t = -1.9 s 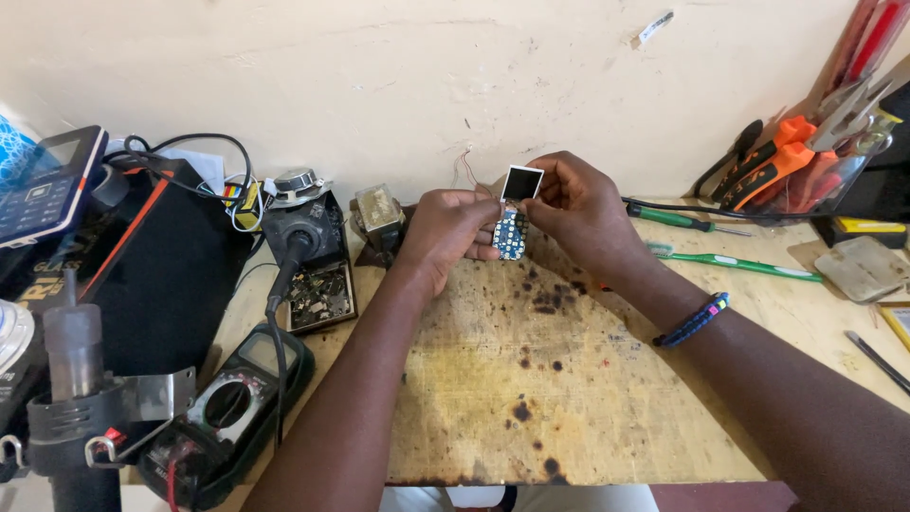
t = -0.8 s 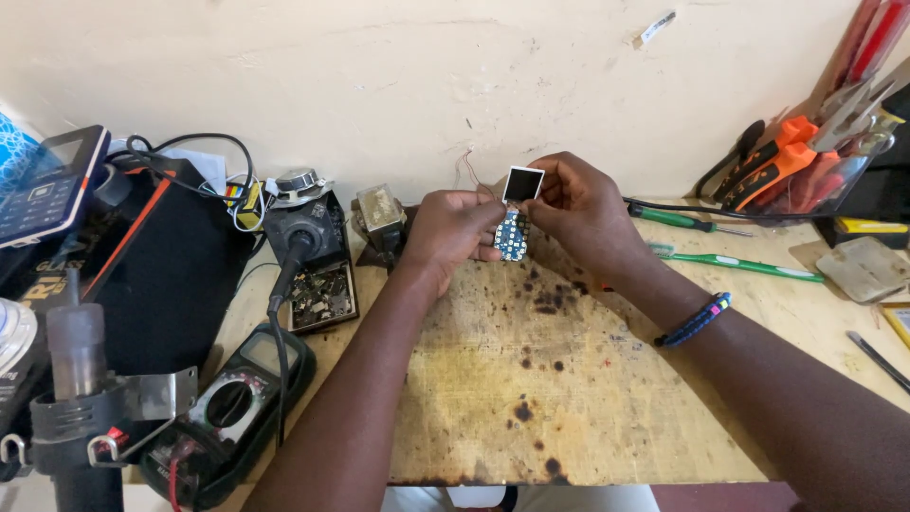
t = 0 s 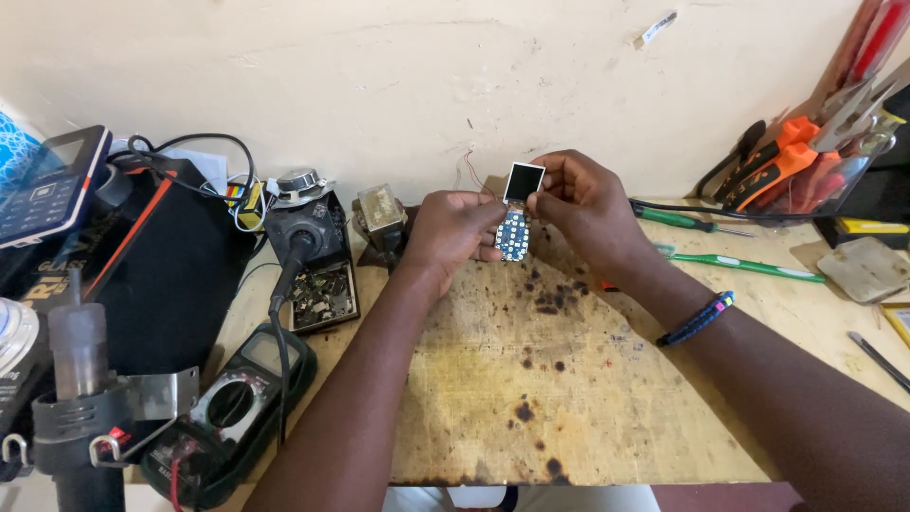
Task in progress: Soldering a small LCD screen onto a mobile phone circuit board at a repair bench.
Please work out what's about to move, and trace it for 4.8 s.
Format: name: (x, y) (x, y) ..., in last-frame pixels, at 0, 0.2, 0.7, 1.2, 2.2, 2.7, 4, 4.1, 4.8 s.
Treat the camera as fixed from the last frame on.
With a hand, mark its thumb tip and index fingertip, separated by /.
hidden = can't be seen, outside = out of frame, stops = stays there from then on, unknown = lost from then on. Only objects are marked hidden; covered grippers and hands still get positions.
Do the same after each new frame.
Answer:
blue phone circuit board: (512, 225) (513, 225) (513, 224) (513, 224) (512, 222) (499, 215) (490, 175) stops
small white-framed LCD screen: (523, 182) (523, 180) (523, 180) (523, 179) (528, 178) (542, 185) (510, 223) stops
left hand: (514, 203)/(503, 215) (515, 204)/(502, 213) (514, 203)/(505, 214) (516, 203)/(505, 214) (513, 218)/(509, 210) (510, 220)/(514, 198) (494, 176)/(496, 180) stops
right hand: (530, 203)/(525, 172) (531, 203)/(526, 170) (532, 205)/(527, 161) (529, 212)/(527, 161) (529, 212)/(530, 164) (519, 207)/(527, 171) (512, 219)/(510, 208) (509, 219)/(510, 208) (513, 208)/(513, 203)

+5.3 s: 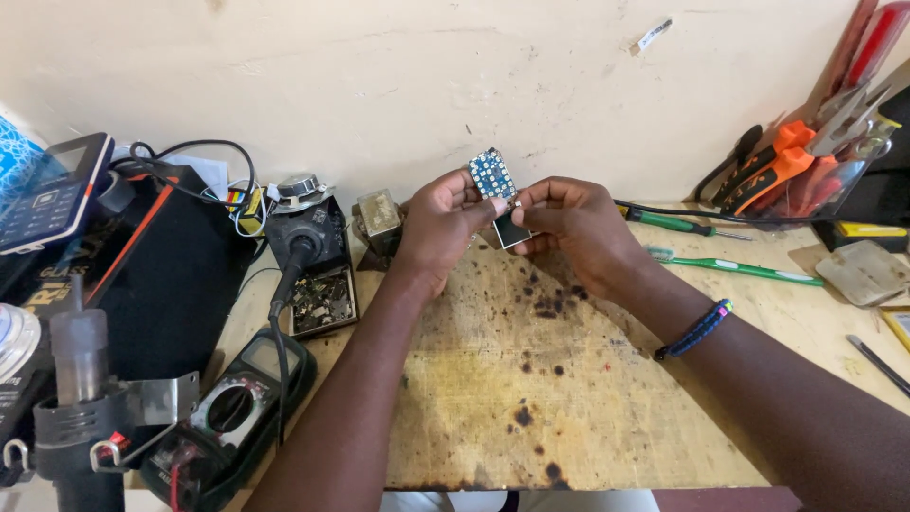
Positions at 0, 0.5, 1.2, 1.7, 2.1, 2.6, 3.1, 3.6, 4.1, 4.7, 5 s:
left hand: (502, 203)/(500, 185) (495, 204)/(496, 188) (499, 211)/(500, 189) (496, 211)/(497, 192) (495, 213)/(497, 193) (492, 214)/(494, 196) (494, 214)/(498, 198) (495, 215)/(500, 202) (493, 212)/(499, 199) (505, 214)/(513, 197) (509, 220)/(515, 202)
right hand: (512, 217)/(513, 212) (511, 221)/(509, 217) (516, 224)/(511, 215) (513, 226)/(512, 217) (511, 225)/(513, 215) (512, 226)/(512, 216) (511, 230)/(511, 220) (509, 235)/(510, 222) (514, 228)/(511, 218) (515, 213)/(515, 207) (515, 216)/(524, 215)

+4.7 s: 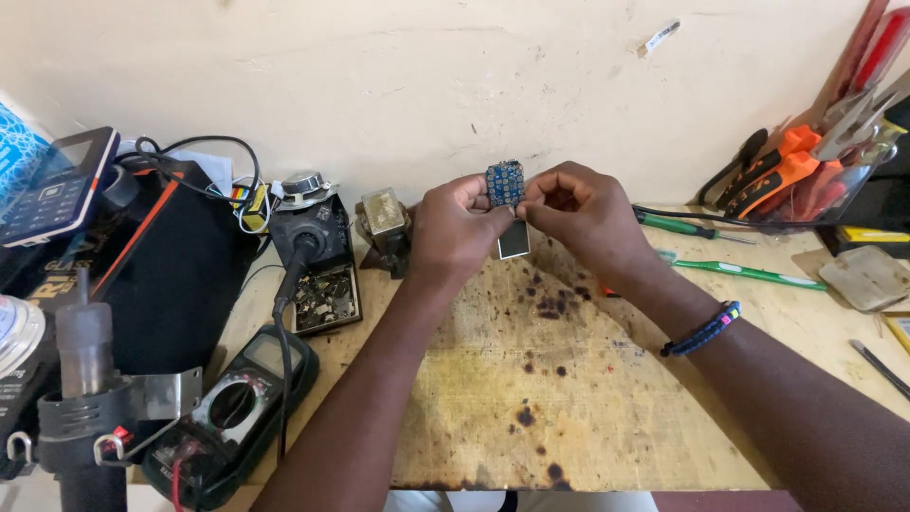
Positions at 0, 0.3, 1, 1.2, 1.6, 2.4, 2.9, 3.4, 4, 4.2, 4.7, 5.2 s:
blue phone circuit board: (506, 189) (510, 193) (524, 181) (524, 181) (519, 181) (519, 177) (519, 175) (523, 167) (530, 173) (531, 173) (526, 170) (507, 160)
small white-framed LCD screen: (513, 239) (516, 243) (520, 232) (519, 234) (514, 231) (513, 227) (515, 225) (519, 216) (525, 224) (528, 225) (522, 222) (508, 210)
left hand: (510, 213)/(518, 196) (515, 219)/(521, 201) (521, 202)/(525, 200) (519, 207)/(520, 209) (515, 207)/(517, 211) (518, 198)/(525, 201) (517, 200)/(523, 205) (524, 184)/(527, 189) (534, 191)/(539, 199) (538, 192)/(543, 200) (538, 189)/(541, 199) (511, 183)/(517, 190)
right hand: (520, 212)/(521, 206) (520, 215)/(529, 214) (535, 206)/(534, 210) (536, 206)/(531, 209) (540, 214)/(530, 200) (534, 205)/(527, 199) (536, 203)/(529, 196) (533, 195)/(529, 190) (539, 195)/(539, 194) (538, 196)/(538, 194) (538, 200)/(534, 195) (523, 223)/(528, 221)

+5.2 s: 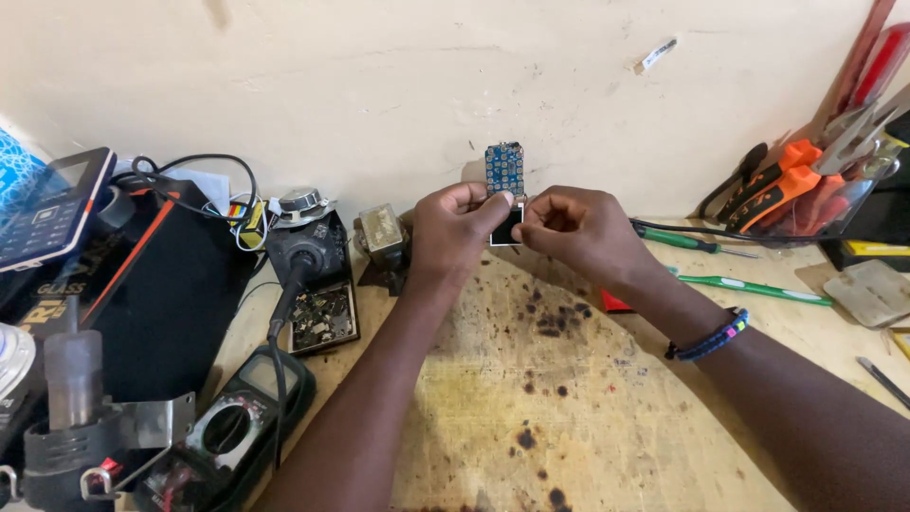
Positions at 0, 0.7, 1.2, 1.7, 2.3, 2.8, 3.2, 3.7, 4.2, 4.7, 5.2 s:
blue phone circuit board: (505, 176) (507, 180) (507, 184) (508, 187) (508, 186) (514, 189) stops
small white-framed LCD screen: (506, 226) (507, 230) (508, 234) (510, 237) (507, 236) (511, 239) stops
black corded soldering iron: (297, 274) (297, 274) (297, 274) (297, 274) (297, 274) (297, 274) (297, 274) (297, 274) (297, 274) (275, 265) (264, 268)
left hand: (509, 199)/(515, 206) (512, 199)/(514, 205) (512, 207)/(512, 210) (515, 209)/(517, 211) (518, 205)/(518, 208) (519, 206)/(522, 211) (519, 206)/(520, 214) (523, 205)/(522, 213) (516, 214)/(511, 224) (498, 216)/(493, 230) (513, 215)/(507, 226)
right hand: (521, 240)/(526, 238) (521, 233)/(522, 232) (524, 236)/(521, 238) (522, 236)/(519, 240) (521, 235)/(518, 237) (531, 207)/(526, 209) (530, 208)/(527, 209) (532, 207)/(527, 211) (538, 195)/(534, 194) (305, 278)/(281, 273) (255, 286)/(249, 275)

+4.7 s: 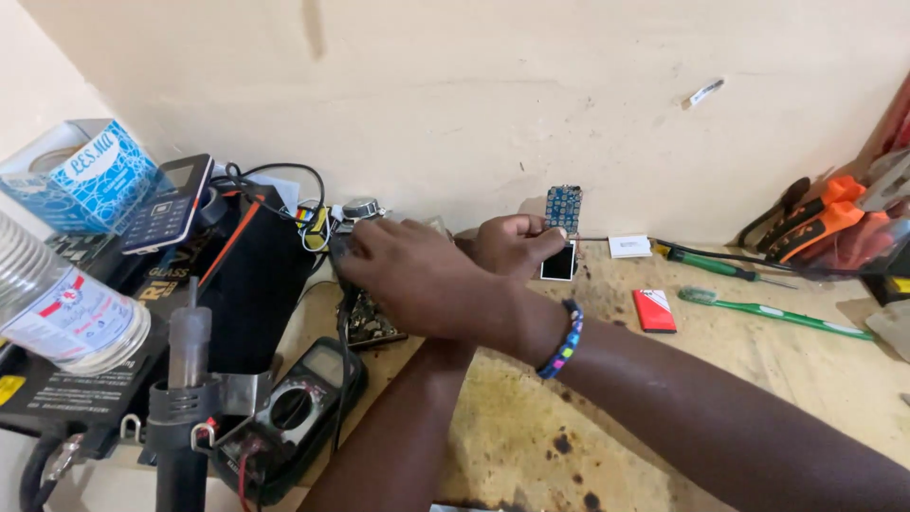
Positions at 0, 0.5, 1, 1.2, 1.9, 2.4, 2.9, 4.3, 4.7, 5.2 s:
blue phone circuit board: (563, 216) (560, 214) (547, 206) stops
small white-framed LCD screen: (557, 262) (556, 260) (548, 254) stops
black corded soldering iron: (348, 266) (346, 267) (714, 179) (688, 200) (663, 229) (657, 232) (658, 227) (639, 244) stops
right hand: (374, 279)/(353, 273) (339, 282)/(334, 273) (721, 156)/(703, 170) (686, 192)/(676, 194) (621, 224)/(642, 217) (614, 229)/(629, 228) (617, 222)/(635, 219) (600, 235)/(616, 232) stops

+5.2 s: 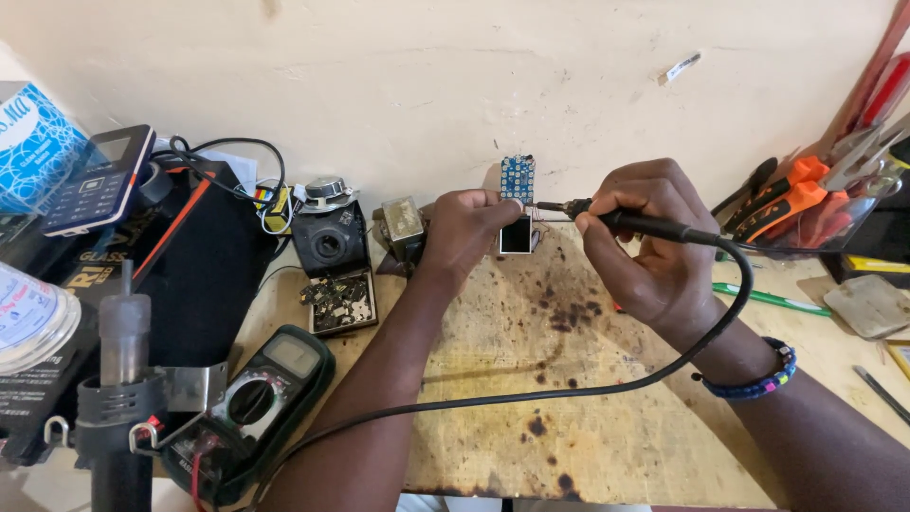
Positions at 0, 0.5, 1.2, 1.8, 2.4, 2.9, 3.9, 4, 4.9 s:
blue phone circuit board: (518, 185) (518, 186) (517, 185) (517, 186) (517, 186) (518, 186) (518, 187) (518, 188) (544, 289)
small white-framed LCD screen: (515, 235) (516, 235) (514, 235) (515, 234) (516, 235) (516, 236) (514, 235) (515, 236) (497, 302)
black corded soldering iron: (617, 219) (616, 219) (617, 218) (619, 217) (619, 216) (618, 217) (637, 214) (644, 211) (676, 182)
left hand: (517, 209)/(513, 216) (517, 214)/(513, 221) (517, 213)/(514, 220) (513, 212)/(511, 218) (515, 212)/(514, 216) (517, 214)/(513, 218) (514, 213)/(510, 220) (520, 209)/(502, 226) (522, 293)/(509, 294)
right hand: (577, 209)/(596, 207) (576, 209)/(592, 205) (576, 209)/(596, 205) (579, 205)/(598, 204) (578, 207)/(600, 204) (579, 206)/(598, 204) (597, 200)/(619, 202) (609, 198)/(627, 200) (638, 168)/(655, 173)

